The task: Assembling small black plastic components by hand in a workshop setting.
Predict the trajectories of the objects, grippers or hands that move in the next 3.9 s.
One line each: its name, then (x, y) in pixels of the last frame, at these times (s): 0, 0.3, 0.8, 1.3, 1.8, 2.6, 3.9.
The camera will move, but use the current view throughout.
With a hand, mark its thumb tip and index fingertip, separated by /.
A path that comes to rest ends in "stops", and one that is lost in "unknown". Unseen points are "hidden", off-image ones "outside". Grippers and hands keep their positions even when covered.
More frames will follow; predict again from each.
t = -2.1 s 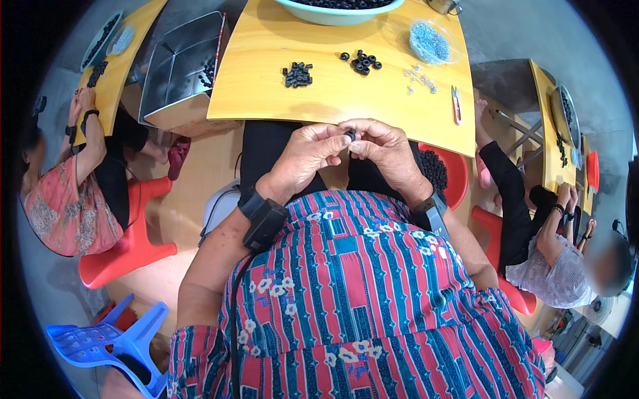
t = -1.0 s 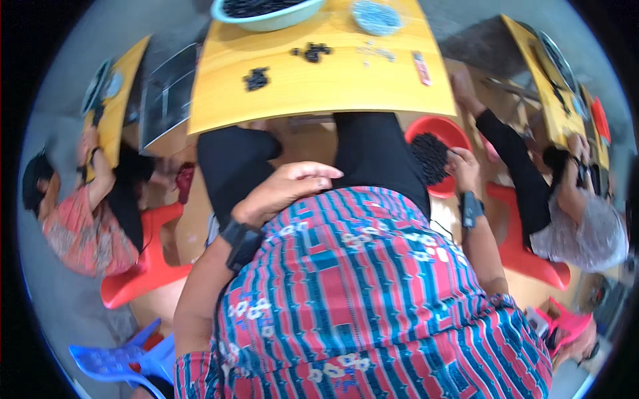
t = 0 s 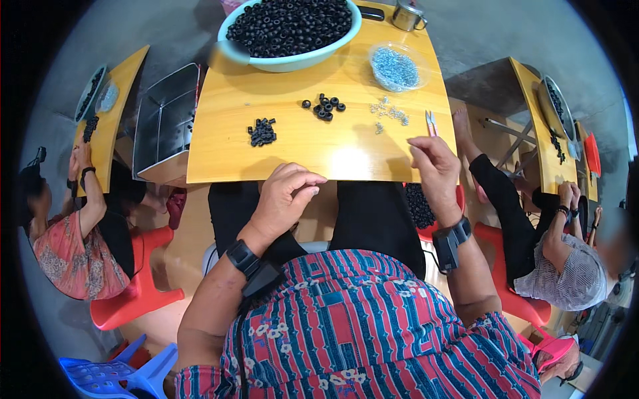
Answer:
round black plastic shell: (329, 117) (329, 117) (329, 117) (335, 120) (323, 180) (327, 200) (322, 195)
left hand: (312, 189)/(319, 180) (312, 190)/(318, 183) (319, 193)/(323, 187) (322, 193)/(325, 188) (315, 182)/(323, 177) (326, 203)/(330, 198) (320, 199)/(326, 194)
right hand: (417, 149)/(414, 143) (386, 141)/(388, 133) (336, 125)/(343, 115) (339, 128)/(345, 116) (329, 186)/(326, 172) (396, 135)/(395, 134) (376, 135)/(375, 131)

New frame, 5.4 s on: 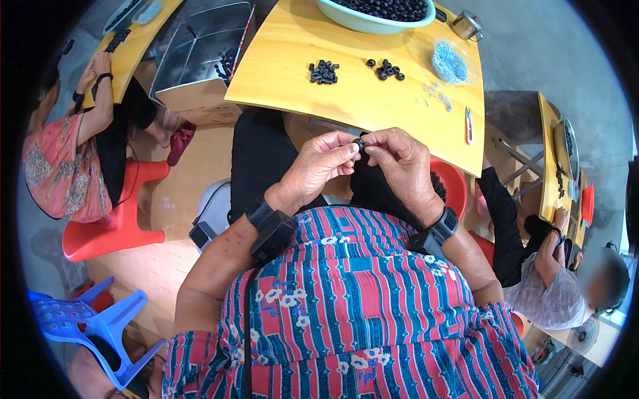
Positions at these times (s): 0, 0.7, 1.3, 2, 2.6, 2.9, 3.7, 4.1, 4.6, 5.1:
round black plastic shell: (359, 144) (346, 132) (345, 116) (349, 115) (349, 113) stops
left hand: (352, 147)/(359, 144) (344, 135)/(349, 135) (343, 121)/(345, 117) (344, 120)/(349, 115) (346, 119)/(350, 113) (345, 119)/(349, 112) (345, 117)/(348, 111) stops
right hand: (372, 151)/(369, 141) (359, 137)/(357, 126) (378, 106)/(378, 100) (351, 104)/(352, 93) (352, 106)/(351, 96) (352, 107)/(352, 99) (358, 107)/(356, 101) (364, 109)/(362, 107) (363, 113)/(361, 109) (364, 109)/(359, 104)

